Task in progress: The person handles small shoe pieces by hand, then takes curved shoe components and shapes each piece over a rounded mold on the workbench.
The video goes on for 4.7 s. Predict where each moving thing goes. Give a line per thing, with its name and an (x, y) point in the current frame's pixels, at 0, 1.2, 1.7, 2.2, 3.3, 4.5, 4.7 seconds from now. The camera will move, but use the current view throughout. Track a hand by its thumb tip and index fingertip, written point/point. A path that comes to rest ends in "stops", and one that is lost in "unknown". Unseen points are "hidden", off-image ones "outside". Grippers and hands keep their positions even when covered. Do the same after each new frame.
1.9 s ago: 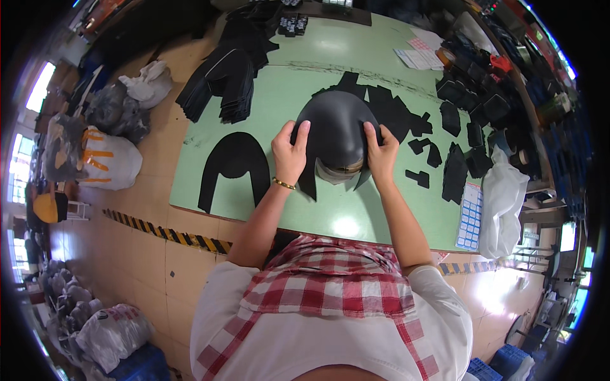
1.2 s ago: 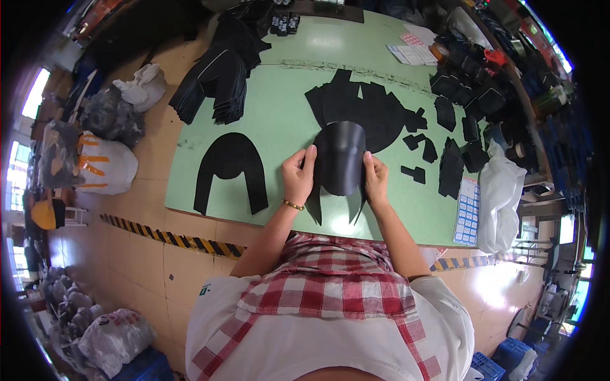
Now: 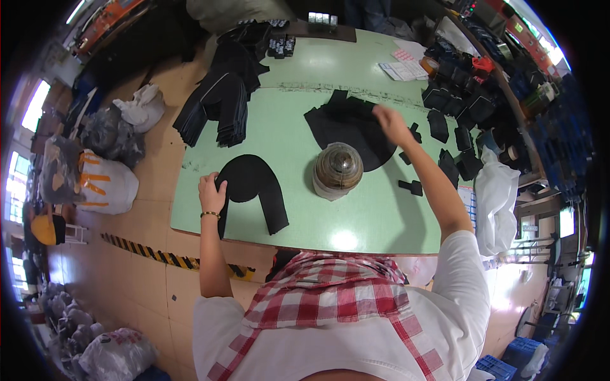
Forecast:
black U-shaped leather shoe upper: (351, 119) (315, 137) (330, 153) (337, 160) (328, 143) (336, 184) (269, 165)
left hand: (223, 182)/(215, 173) (288, 140)/(289, 142) (296, 147)/(293, 162) (306, 158)/(301, 171) (286, 139)/(286, 161) (301, 176)/(300, 193) (224, 159)/(226, 177)
right hand: (376, 116)/(373, 112) (356, 122)/(355, 134) (358, 142)/(365, 162) (361, 157)/(366, 166) (358, 124)/(358, 138) (362, 167)/(365, 185) (373, 142)/(381, 140)

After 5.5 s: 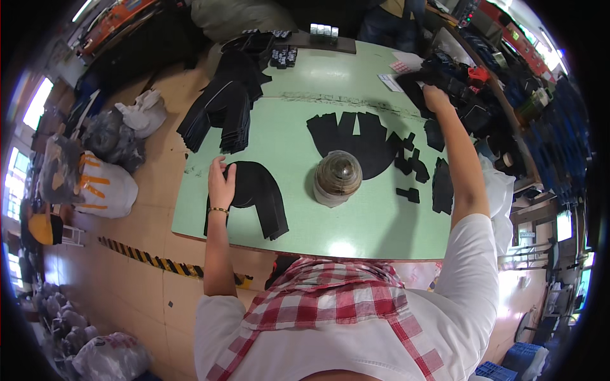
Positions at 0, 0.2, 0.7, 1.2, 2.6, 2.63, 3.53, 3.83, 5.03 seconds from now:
black U-shaped leather shoe upper: (416, 88) (412, 100) (331, 118) (329, 138) (328, 156) (330, 156) (339, 184) (336, 189) (240, 183)
left hand: (232, 166)/(223, 159) (252, 154)/(254, 150) (256, 133)/(302, 126) (258, 134)/(302, 130) (293, 153)/(288, 169) (295, 153)/(290, 170) (311, 178)/(308, 194) (299, 179)/(298, 191) (348, 193)/(339, 155)
right hand: (414, 89)/(420, 90) (397, 78)/(398, 79) (365, 104)/(354, 109) (365, 133)/(355, 134) (351, 146)/(361, 165) (353, 148)/(361, 167) (364, 177)/(359, 193) (362, 180)/(358, 195) (358, 169)/(359, 155)

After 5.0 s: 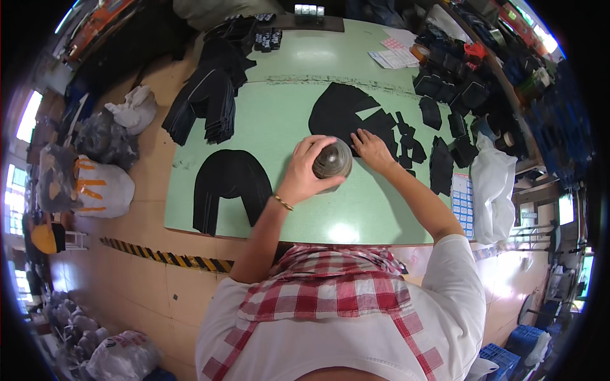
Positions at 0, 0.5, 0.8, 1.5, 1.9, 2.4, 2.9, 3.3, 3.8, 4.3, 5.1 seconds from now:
black U-shaped leather shoe upper: (345, 116) (372, 69) (380, 66) (299, 118) (296, 132) (312, 143) (316, 162) (302, 159) (232, 174) (224, 174) (224, 174)
black U-shaped leather shoe upper: hidden (339, 116) (339, 116) (339, 116) (339, 116) (339, 116) (339, 116) (339, 116) (340, 116) (388, 81) (312, 112)
rounded metal dome mold: (331, 162) (318, 164) (317, 163) (313, 166) stops
left hand: (340, 176)/(327, 137) (307, 174)/(324, 149) (307, 172)/(323, 150) (253, 122)/(283, 117) (269, 129)/(267, 143) (289, 144)/(287, 160) (293, 161)/(291, 179) (266, 159)/(265, 173) (201, 172)/(195, 173) (247, 139)/(252, 134) (244, 124)/(297, 116)
right hand: (352, 149)/(353, 135) (392, 78)/(387, 83) (390, 62)/(392, 60) (344, 110)/(340, 115) (332, 120)/(342, 138) (344, 140)/(344, 157) (349, 155)/(342, 170) (346, 164)/(353, 179) (358, 142)/(354, 127) (384, 71)/(389, 72) (354, 103)/(343, 109)

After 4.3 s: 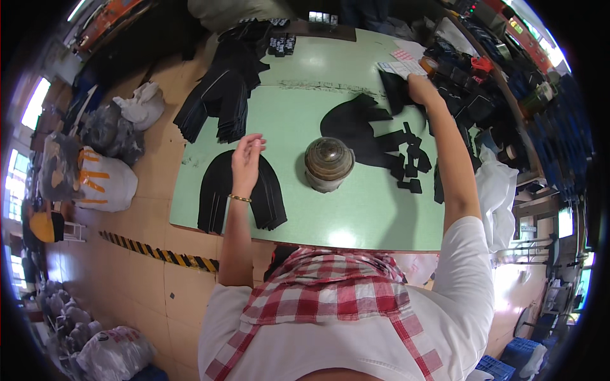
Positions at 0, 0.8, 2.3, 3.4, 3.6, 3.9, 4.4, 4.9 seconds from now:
black U-shaped leather shoe upper: (396, 90) (323, 118) (336, 144) (335, 148) (337, 149) (343, 153) (345, 162) (342, 164)
left hand: (256, 141)/(261, 137) (256, 125)/(308, 121) (308, 155)/(315, 150) unknown
right hand: (392, 81)/(397, 82) (364, 111)/(353, 116) (367, 135)/(374, 154) (368, 134)/(379, 151) (369, 136)/(380, 152) (388, 130)/(375, 142) (366, 169)/(353, 171) (360, 181)/(354, 182)

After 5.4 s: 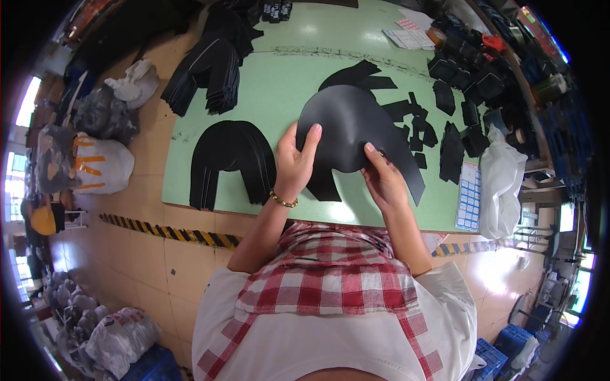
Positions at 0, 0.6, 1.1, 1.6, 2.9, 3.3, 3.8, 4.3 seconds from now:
black U-shaped leather shoe upper: (347, 129) (343, 129) (339, 133) (339, 134) (334, 118) (339, 114) (338, 116) (322, 106)
left hand: (318, 127)/(322, 125) (320, 125)/(309, 137) (321, 129)/(311, 139) (322, 131)/(310, 142) (305, 132)/(311, 123) (309, 137)/(316, 122) (310, 142)/(313, 126) (289, 104)/(285, 117)
right hand: (366, 149)/(360, 144) (355, 156)/(344, 148) (354, 158)/(340, 151) (352, 159)/(341, 152) (379, 112)/(375, 117) (387, 111)/(386, 115) (387, 113)/(386, 116) (366, 91)/(371, 111)

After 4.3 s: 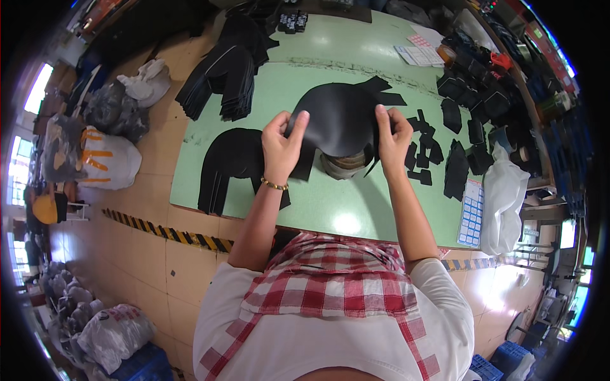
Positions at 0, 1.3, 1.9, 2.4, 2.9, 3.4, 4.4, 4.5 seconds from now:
black U-shaped leather shoe upper: (335, 120) (346, 156) (364, 174) (365, 179) (364, 180) (357, 179) (345, 161) (350, 162)
left hand: (304, 116)/(299, 128) (318, 146)/(316, 165) (338, 184)/(342, 178) (336, 196)/(346, 189) (341, 205)/(347, 189) (347, 207)/(345, 182) (343, 188)/(341, 192) (345, 184)/(343, 195)
right hand: (378, 108)/(382, 127) (375, 151)/(368, 169) (395, 154)/(392, 161) (393, 156)/(392, 161) (394, 156)/(394, 161) (387, 156)/(388, 161) (392, 175)/(393, 179) (383, 195)/(376, 205)

